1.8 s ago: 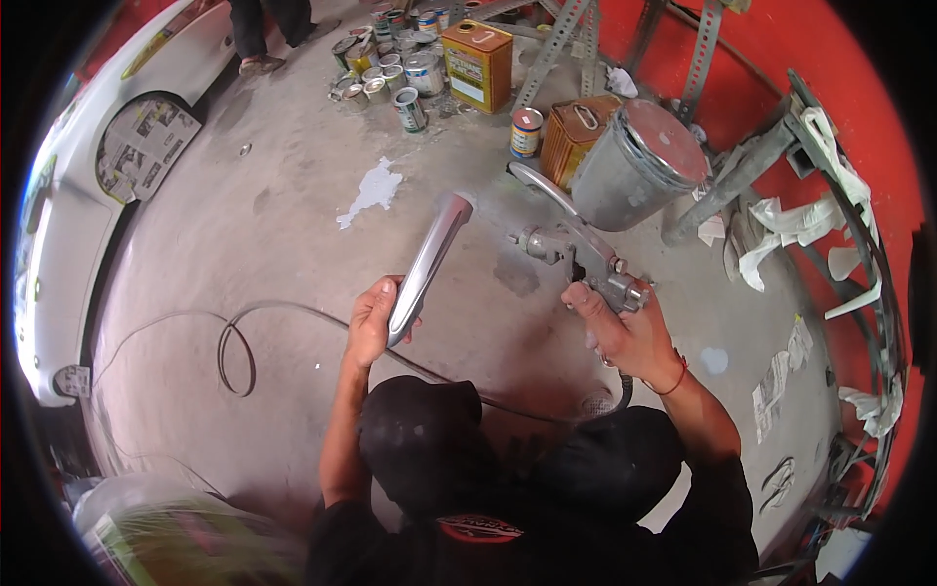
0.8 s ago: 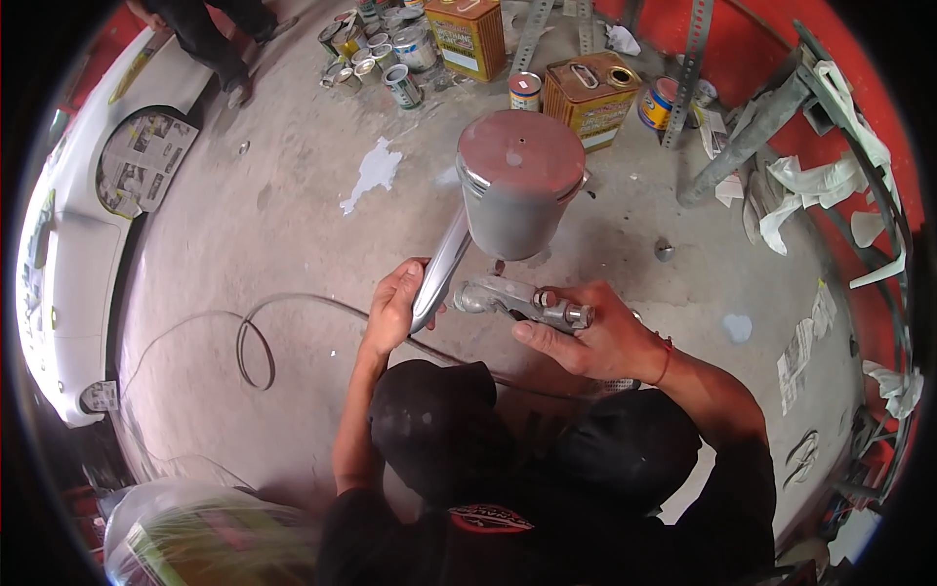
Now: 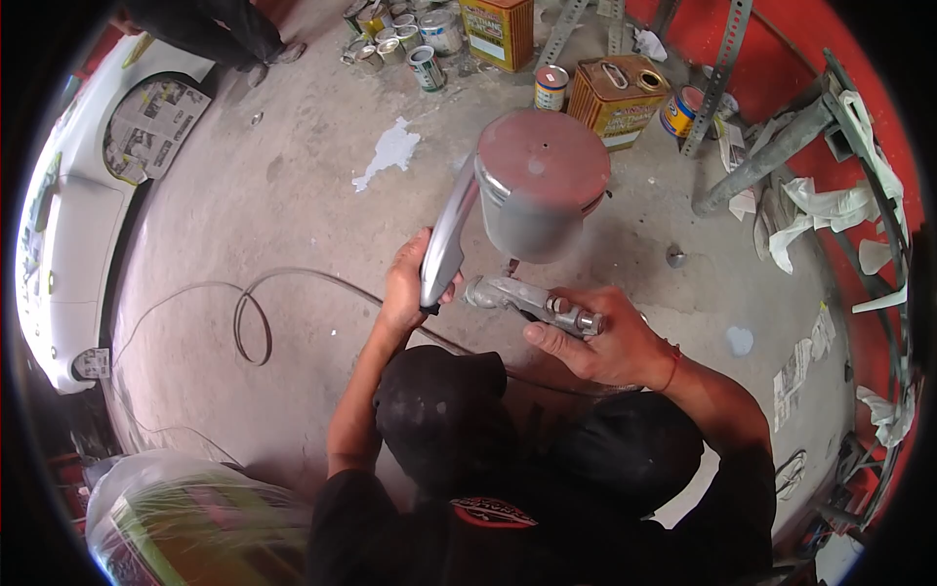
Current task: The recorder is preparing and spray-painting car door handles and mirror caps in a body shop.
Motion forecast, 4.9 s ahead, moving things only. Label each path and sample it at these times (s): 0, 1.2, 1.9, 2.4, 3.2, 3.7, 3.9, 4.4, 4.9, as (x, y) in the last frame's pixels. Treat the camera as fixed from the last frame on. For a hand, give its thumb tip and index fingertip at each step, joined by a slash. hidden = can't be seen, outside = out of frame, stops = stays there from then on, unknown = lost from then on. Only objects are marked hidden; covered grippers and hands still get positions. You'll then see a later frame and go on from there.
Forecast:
metal spray gun with paint cup: (533, 281) (574, 251) (604, 231) (624, 223) (589, 256) (606, 237) (618, 229) (613, 228) (597, 254)
silver car door handle: (448, 234) (453, 227) (468, 238) (457, 231) (454, 232) (461, 241) stops
left hand: (421, 229)/(453, 243) (416, 240)/(448, 253) (430, 244)/(452, 256) (415, 238)/(437, 252) (409, 239)/(420, 253) stops
right hand: (534, 332)/(538, 318) (569, 295)/(563, 278) (592, 268)/(587, 225) (605, 260)/(601, 237) (582, 305)/(571, 273) (593, 280)/(582, 250) (604, 268)/(597, 261) (599, 271)/(592, 234) (588, 303)/(578, 259)

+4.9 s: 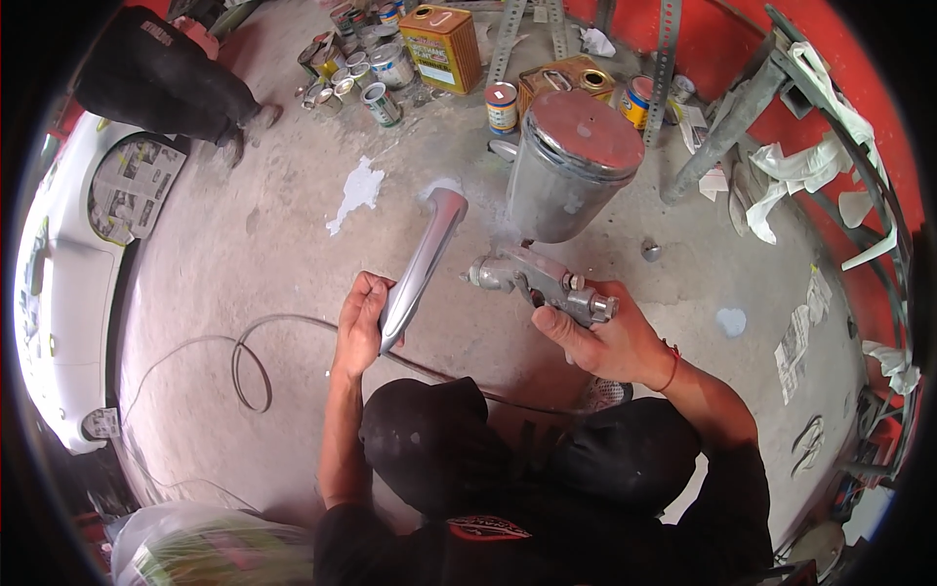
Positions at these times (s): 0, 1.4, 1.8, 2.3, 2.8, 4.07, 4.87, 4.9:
metal spray gun with paint cup: (545, 267) (548, 257) (537, 274) (558, 247) (572, 235) (537, 281) (573, 238) (573, 238)
right hand: (540, 317)/(529, 274) (543, 305)/(533, 261) (539, 324)/(523, 283) (545, 292)/(556, 290) (554, 274)/(565, 282) (537, 329)/(542, 322) (554, 279)/(554, 271) (554, 277)/(553, 267)

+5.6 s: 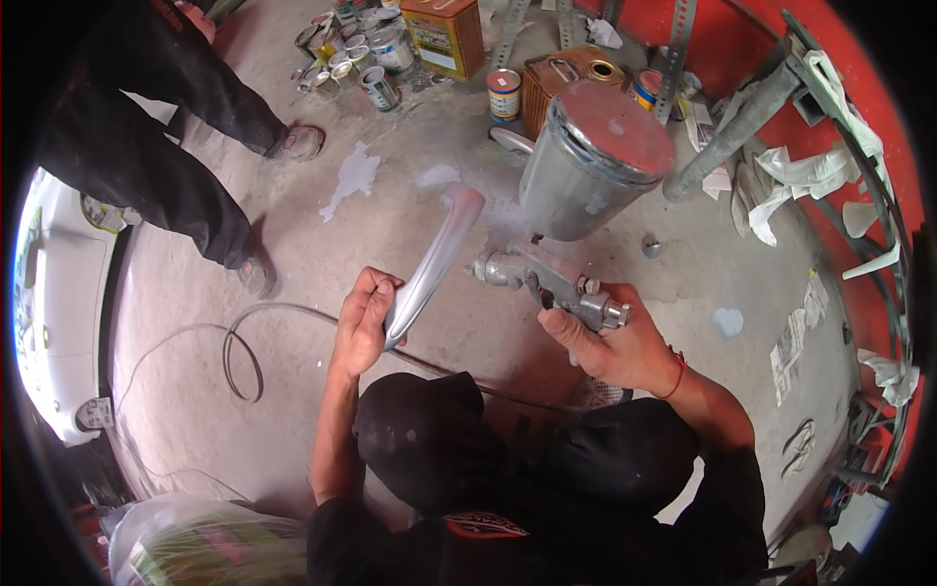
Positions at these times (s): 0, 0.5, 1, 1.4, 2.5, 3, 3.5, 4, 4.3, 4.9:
metal spray gun with paint cup: (553, 267) (542, 287) (568, 250) (532, 276) (535, 285) (528, 300) (572, 244) (633, 209) (710, 219) (735, 224)
silver car door handle: (433, 264) (431, 262) (428, 260) (422, 254) (422, 258) (423, 255) (430, 258) (413, 226) (453, 175) (528, 168)
left hand: (384, 281)/(398, 288) (384, 278)/(398, 286) (385, 270)/(400, 282) (385, 263)/(402, 276) (385, 267)/(402, 279) (384, 266)/(402, 278) (387, 273)/(402, 282) (390, 250)/(401, 246) (470, 203)/(442, 189) (555, 216)/(532, 199)
right hand: (547, 318)/(540, 291) (538, 336)/(547, 329) (553, 309)/(557, 301) (527, 325)/(535, 316) (531, 335)/(540, 328) (528, 350)/(533, 338) (557, 287)/(555, 293) (615, 247)/(606, 245) (690, 239)/(675, 241) (724, 241)/(708, 237)

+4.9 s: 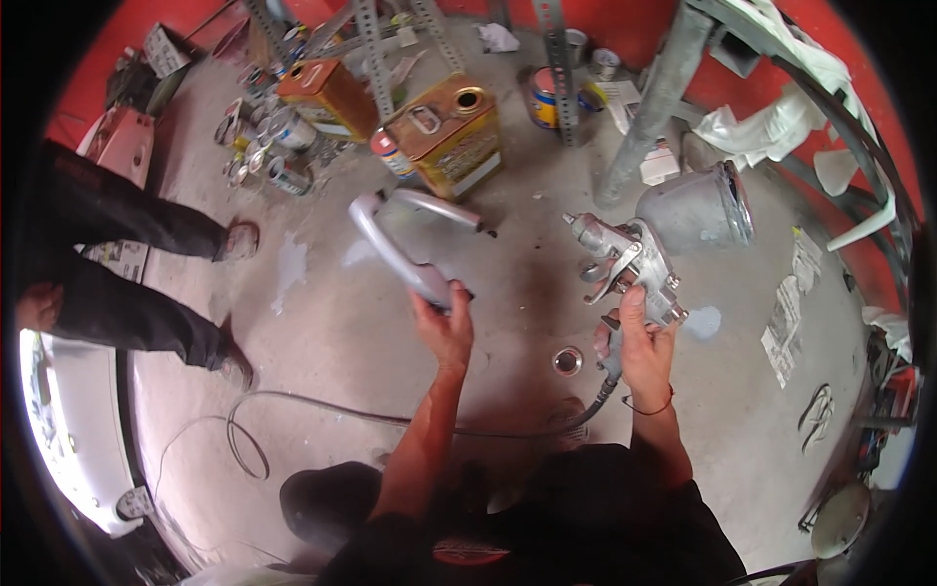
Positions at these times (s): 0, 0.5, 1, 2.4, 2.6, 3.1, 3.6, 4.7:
metal spray gun with paint cup: (647, 255) (702, 258) (693, 255) (612, 317) (584, 330) (582, 331) (586, 329) (593, 329)
silver car door handle: (395, 256) (516, 171) (510, 165) (517, 171) stops
small silver handle end cap: (591, 272) (591, 272) (591, 272) (509, 262) (486, 275) (463, 277) (483, 278) (486, 278)
left hand: (454, 282)/(430, 270) (540, 212)/(515, 204) (530, 203)/(501, 203) (498, 268)/(494, 238) (476, 285)/(474, 253) (459, 289)/(460, 269) (473, 290)/(476, 274) (478, 294)/(480, 274)
right hand: (631, 286)/(616, 279) (693, 290)/(670, 271) (682, 284)/(662, 268) (595, 356)/(588, 331) (565, 374)/(562, 340) (556, 376)/(560, 373) (560, 369)/(562, 353) (566, 366)/(568, 339)

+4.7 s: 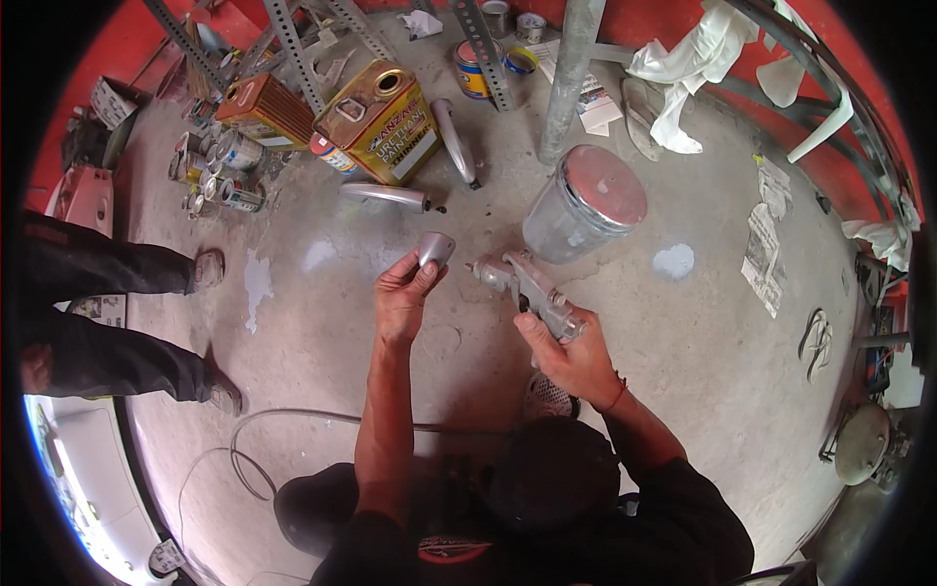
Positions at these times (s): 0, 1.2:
right hand: (523, 318)/(522, 292) (526, 317)/(527, 319)

